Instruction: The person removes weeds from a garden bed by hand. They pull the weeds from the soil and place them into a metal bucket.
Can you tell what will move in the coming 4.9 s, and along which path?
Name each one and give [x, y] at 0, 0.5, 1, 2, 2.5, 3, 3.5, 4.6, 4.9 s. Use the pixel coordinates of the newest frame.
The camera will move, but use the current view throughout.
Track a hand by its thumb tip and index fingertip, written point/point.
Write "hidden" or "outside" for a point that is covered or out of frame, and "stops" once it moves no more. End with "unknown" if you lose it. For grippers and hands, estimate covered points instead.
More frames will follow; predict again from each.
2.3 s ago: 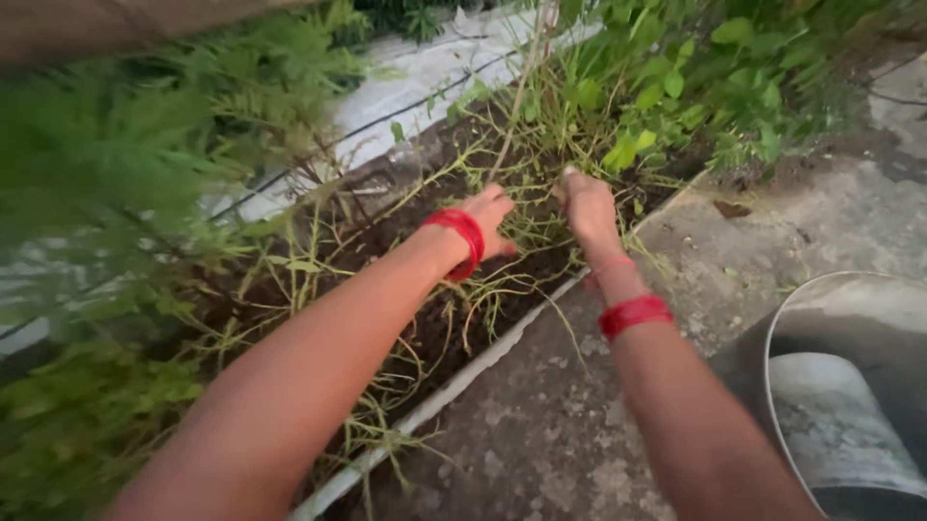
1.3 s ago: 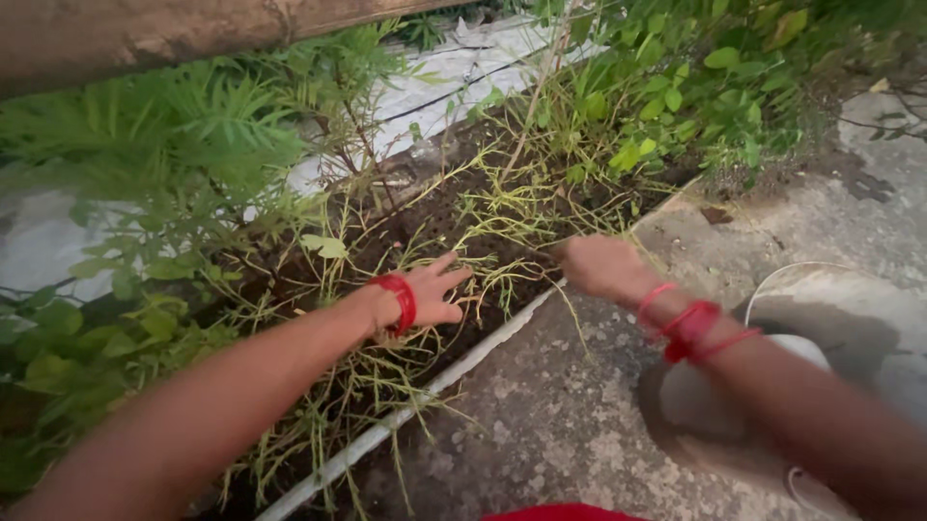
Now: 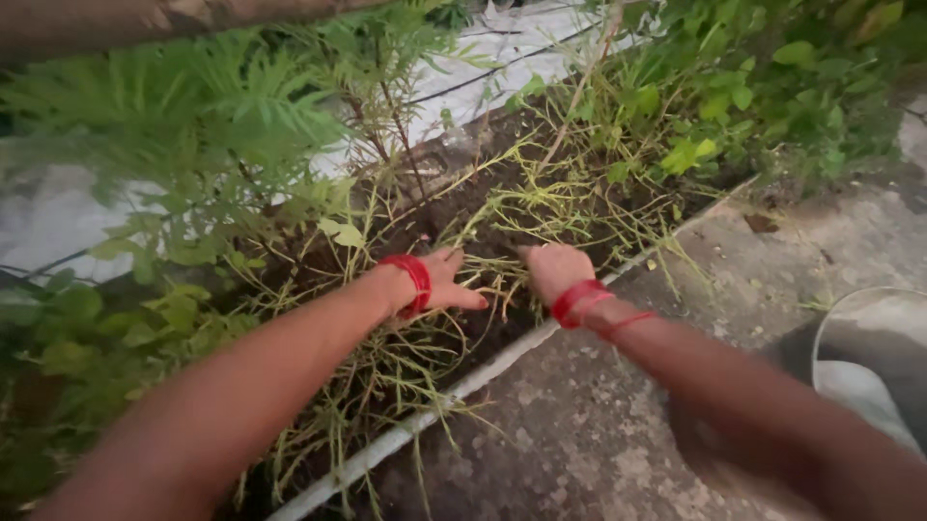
small metal digging knife: [507, 245] [495, 231] [499, 238] [514, 228] [506, 234] [509, 244] [516, 245] [485, 244] [476, 236]
right hand: [535, 269]/[525, 255] [531, 253]/[515, 245] [528, 250]/[525, 252] [539, 248]/[539, 245] [532, 251]/[534, 251] [526, 257]/[529, 253] [536, 257]/[539, 252] [502, 262]/[499, 247] [494, 252]/[495, 245]

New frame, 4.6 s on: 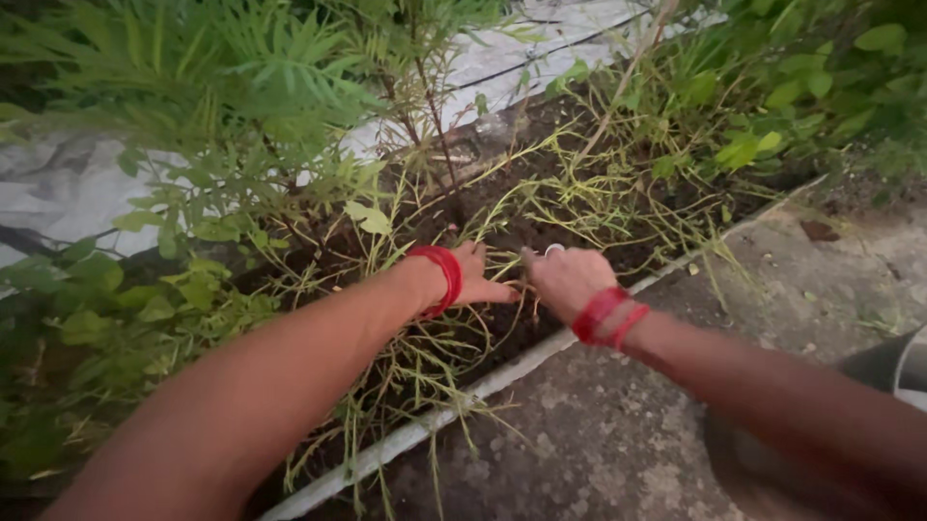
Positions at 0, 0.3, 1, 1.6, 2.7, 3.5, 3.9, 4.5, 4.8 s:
small metal digging knife: [519, 246] [510, 237] [502, 220] [519, 222] [501, 219] [507, 217] [507, 214] [486, 235] [494, 249]
left hand: [513, 299]/[471, 244] [515, 300]/[471, 243] [508, 318]/[470, 245] [508, 316]/[464, 246] [513, 311]/[463, 269] [506, 308]/[454, 274] [503, 311]/[450, 269] [482, 336]/[429, 274] [465, 344]/[425, 268]
right hand: [535, 266]/[533, 250] [528, 255]/[529, 247] [525, 247]/[524, 237] [539, 247]/[532, 228] [523, 250]/[516, 222] [534, 242]/[524, 221] [523, 234]/[526, 232] [520, 247]/[518, 233] [520, 267]/[500, 239]

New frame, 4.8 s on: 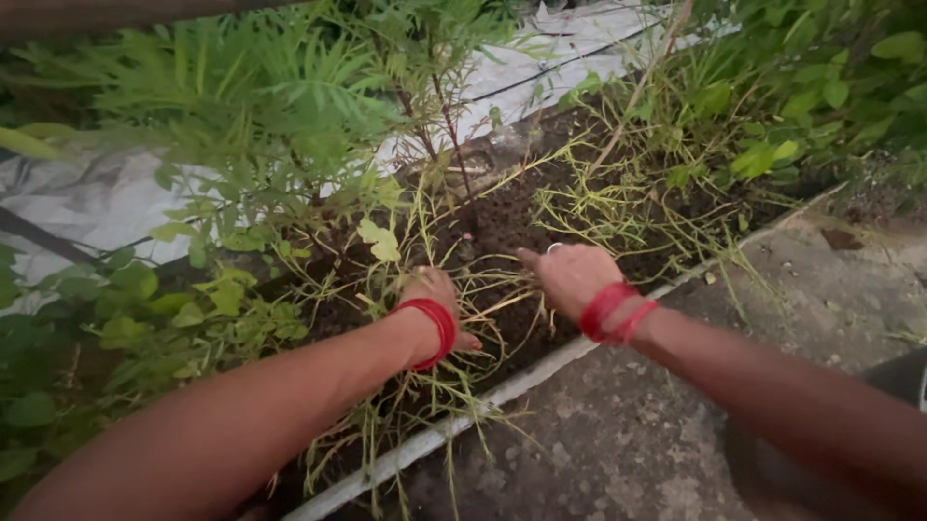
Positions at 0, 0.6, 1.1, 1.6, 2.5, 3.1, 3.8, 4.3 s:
small metal digging knife: [507, 253] [501, 251] [491, 260] [497, 249] [643, 309] [513, 327] [493, 320] [497, 323]
left hand: [480, 348]/[440, 273] [477, 345]/[436, 277] [472, 353]/[444, 272] [466, 343]/[436, 264] [480, 361]/[500, 353] [431, 358]/[474, 325] [450, 346]/[473, 321] [444, 343]/[462, 323]
right hand: [534, 271]/[514, 244] [534, 267]/[536, 265] [523, 278]/[497, 256] [529, 263]/[510, 256] [703, 331]/[700, 308] [555, 358]/[532, 337] [538, 355]/[518, 330] [540, 356]/[515, 325]

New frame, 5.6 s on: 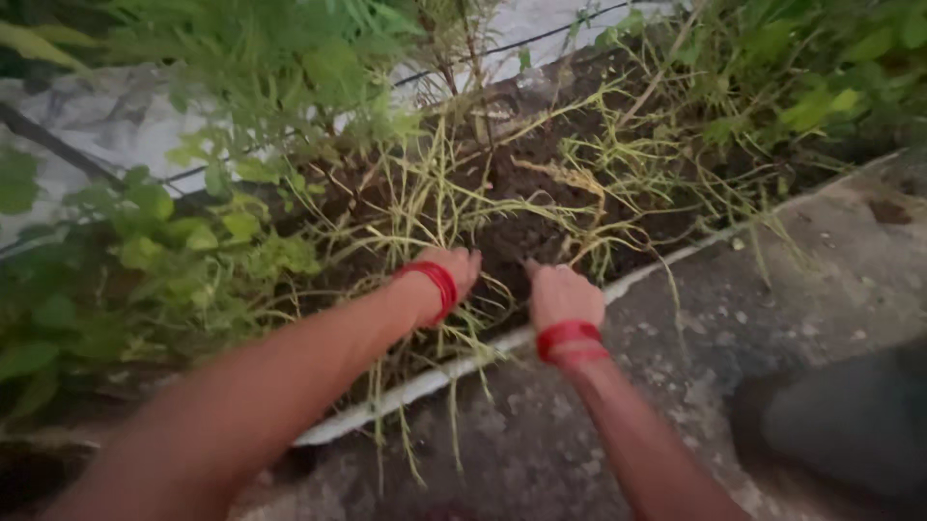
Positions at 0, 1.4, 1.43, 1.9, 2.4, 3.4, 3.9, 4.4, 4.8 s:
small metal digging knife: [521, 262] [564, 262] [568, 260] [553, 265] [543, 261] [536, 274] [532, 281] [533, 280] [544, 270]
left hand: [462, 279]/[473, 252] [452, 310]/[458, 254] [452, 309]/[460, 254] [462, 299]/[462, 260] [476, 291]/[478, 239] [459, 273]/[467, 259] [455, 271]/[464, 268] [458, 272]/[454, 273] [455, 274]/[453, 272]
right hand: [542, 275]/[552, 290] [563, 283]/[550, 272] [565, 278]/[555, 271] [560, 274]/[563, 278] [556, 276]/[554, 268] [543, 266]/[538, 268] [555, 279]/[562, 279] [546, 285]/[528, 277] [540, 271]/[540, 269]

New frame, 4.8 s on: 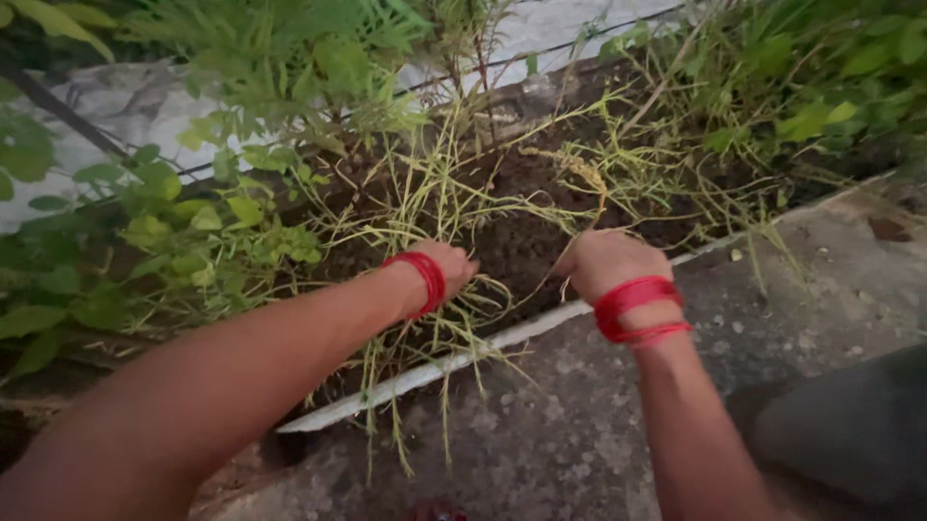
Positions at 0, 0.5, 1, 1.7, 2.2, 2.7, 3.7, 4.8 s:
small metal digging knife: [550, 275] [541, 282] [532, 288] [543, 279] [551, 273] [554, 268] [562, 259] [613, 241]
left hand: [463, 275]/[461, 273] [468, 273]/[460, 277] [454, 277]/[456, 277] [454, 275]/[458, 278] [448, 282]/[448, 284] [452, 277]/[454, 280] [513, 282]/[517, 276] [558, 261]/[584, 226]
right hand: [547, 275]/[547, 274] [566, 265]/[570, 269] [557, 278]/[546, 278] [548, 269]/[553, 275] [559, 264]/[577, 262] [570, 256]/[570, 258] [587, 268]/[576, 258] [648, 268]/[636, 249]

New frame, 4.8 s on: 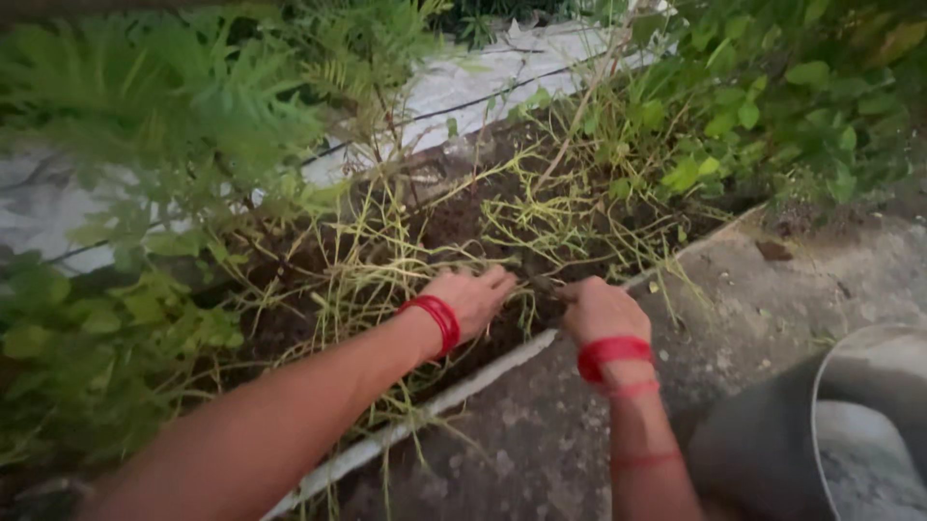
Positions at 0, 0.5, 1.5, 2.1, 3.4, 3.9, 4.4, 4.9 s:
small metal digging knife: [539, 285] [522, 268] [509, 256] [482, 244] [670, 219] [648, 216] [651, 214] [637, 210]
left hand: [491, 310]/[511, 274] [500, 297]/[478, 295] [493, 296]/[475, 261] [495, 297]/[476, 266] [612, 330]/[587, 275] [608, 326]/[591, 282] [610, 331]/[591, 285] [611, 320]/[585, 280]
right hand: [572, 307]/[560, 290] [540, 282]/[526, 270] [524, 277]/[523, 270] [499, 242]/[505, 252] [693, 229]/[682, 221] [675, 213]/[681, 216] [663, 218]/[663, 213] [668, 195]/[659, 193]

